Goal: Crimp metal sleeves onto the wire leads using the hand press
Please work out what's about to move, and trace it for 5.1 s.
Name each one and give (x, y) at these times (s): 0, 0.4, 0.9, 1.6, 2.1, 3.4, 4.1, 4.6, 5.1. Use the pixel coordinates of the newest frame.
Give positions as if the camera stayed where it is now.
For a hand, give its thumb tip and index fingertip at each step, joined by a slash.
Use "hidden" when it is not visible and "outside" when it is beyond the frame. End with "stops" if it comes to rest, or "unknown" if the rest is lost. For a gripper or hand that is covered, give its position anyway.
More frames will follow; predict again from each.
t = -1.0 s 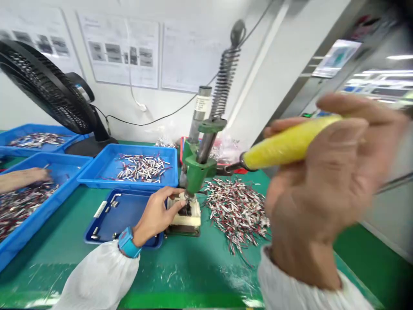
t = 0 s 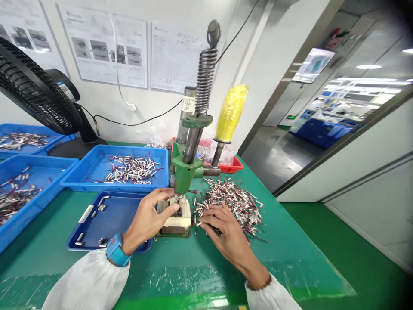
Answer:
red and black wire lead: (199, 225) (206, 215) (188, 215) (176, 208) (175, 207) (177, 206) hidden hidden hidden
small metal sleeve: hidden hidden hidden hidden (166, 199) (176, 198) hidden hidden hidden
left hand: (177, 203)/(176, 195) (163, 192)/(167, 188) (141, 214)/(147, 213) (144, 206)/(149, 206) (162, 202)/(165, 197) (173, 201)/(174, 194) (154, 184)/(156, 178) (148, 204)/(153, 204) (150, 203)/(152, 205)
right hand: (202, 224)/(197, 223) (205, 217)/(203, 216) (187, 214)/(188, 227) (174, 205)/(177, 222) (174, 206)/(179, 224) unknown

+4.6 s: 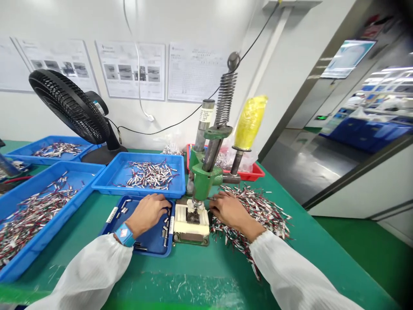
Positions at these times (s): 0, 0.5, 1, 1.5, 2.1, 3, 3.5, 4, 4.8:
red and black wire lead: hidden (211, 213) (195, 213) (196, 214) (195, 209) hidden hidden hidden hidden
red and black wire lead: hidden hidden hidden hidden hidden hidden (220, 214) (194, 208) (197, 212)
small metal sleeve: hidden (170, 209) (186, 200) (195, 203) (193, 200) hidden hidden hidden hidden
small metal sleeve: hidden hidden hidden hidden hidden hidden hidden (174, 205) (195, 203)
left hand: (167, 209)/(171, 209) (168, 207)/(170, 210) (186, 201)/(186, 197) (194, 204)/(194, 208) (192, 207)/(193, 201) (160, 191)/(160, 189) (169, 218)/(171, 218) (174, 207)/(172, 200) (195, 204)/(197, 206)
right hand: (212, 208)/(213, 212) (213, 213)/(212, 221) (194, 211)/(198, 226) (195, 212)/(199, 229) unknown

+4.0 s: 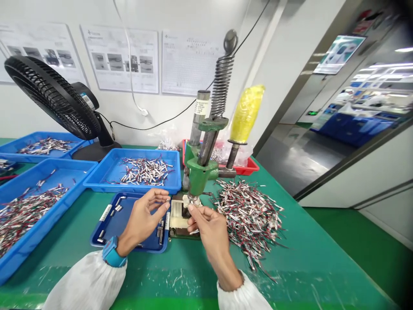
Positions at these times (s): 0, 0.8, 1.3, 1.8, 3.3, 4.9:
press lever with yellow handle: (247, 115) (247, 115) (247, 115) hidden (247, 113) (298, 132)
small metal sleeve: (169, 201) (191, 198) (191, 199) (189, 195) hidden hidden
left hand: (169, 202)/(167, 196) (190, 199)/(192, 200) (187, 203)/(188, 192) (188, 204)/(188, 196) (166, 206)/(169, 202) (189, 204)/(189, 196)
right hand: (188, 204)/(189, 216) (191, 209)/(195, 225) (224, 189)/(229, 182) unknown

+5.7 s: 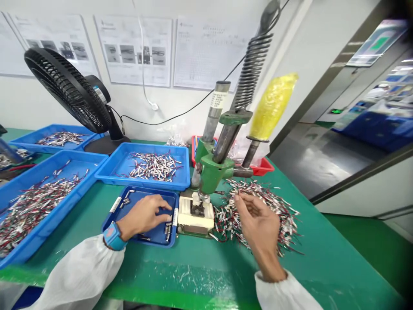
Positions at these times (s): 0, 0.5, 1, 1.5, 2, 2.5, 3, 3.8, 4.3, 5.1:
press lever with yellow handle: (272, 108) (272, 108) (272, 108) (272, 108) (272, 108) (346, 126) (273, 107) stops
red and black wire lead: (236, 195) (201, 207) (201, 205) (200, 205) (202, 207) (202, 204) (202, 208) hidden hidden hidden
red and black wire lead: hidden hidden hidden hidden hidden hidden (212, 237) (201, 203) (200, 208) (200, 206)
small metal sleeve: hidden (174, 206) (184, 198) (200, 196) (200, 197) (201, 194) hidden hidden hidden hidden
left hand: (169, 214)/(171, 210) (173, 211)/(176, 208) (182, 194)/(182, 190) (201, 197)/(202, 187) (198, 200)/(199, 188) (198, 201)/(199, 193) (204, 199)/(203, 203) (167, 219)/(172, 225) (168, 219)/(172, 225) (195, 194)/(194, 191)
right hand: (235, 197)/(234, 197) (204, 211)/(201, 210) (199, 204)/(203, 221) (200, 205)/(203, 222) (249, 180)/(252, 178) (341, 133)/(375, 78) (219, 242)/(214, 240) (201, 203)/(200, 217) (198, 206)/(202, 224) (200, 206)/(202, 223)

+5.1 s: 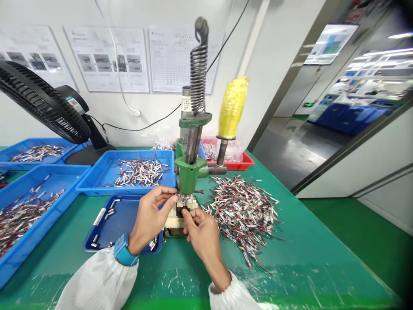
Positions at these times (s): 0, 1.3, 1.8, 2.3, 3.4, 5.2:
press lever with yellow handle: (233, 108) (233, 108) (233, 108) (233, 108) (233, 108) (277, 130)
left hand: (177, 197)/(176, 193) (180, 202)/(181, 193) (184, 202)/(183, 197) (148, 187)/(149, 179) (163, 207)/(162, 199) (181, 202)/(181, 196)
right hand: (183, 207)/(187, 225) (226, 121)/(242, 109) (265, 154)/(270, 141) (208, 212)/(206, 217) (185, 211)/(183, 212) (280, 124)/(278, 105)

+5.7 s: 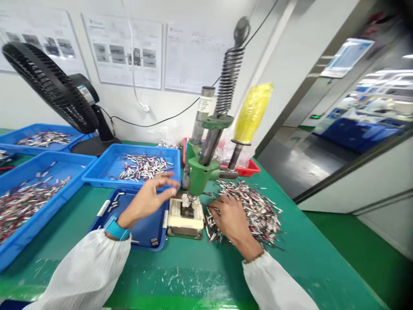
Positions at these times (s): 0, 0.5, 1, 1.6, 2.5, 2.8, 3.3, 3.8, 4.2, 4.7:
red and black wire lead: hidden hidden hidden hidden hidden hidden (208, 209) (199, 206) (191, 204) (190, 207)
small metal sleeve: hidden hidden (173, 197) (190, 198) (188, 193) hidden hidden hidden hidden hidden
left hand: (177, 190)/(180, 186) (158, 234)/(161, 239) (171, 200)/(174, 196) (190, 198)/(192, 189) (188, 202)/(189, 195) (196, 202)/(194, 206) (156, 211)/(158, 207) unknown
right hand: (213, 206)/(210, 208) (199, 213)/(196, 210) (189, 209)/(189, 222) (190, 209)/(191, 222) unknown

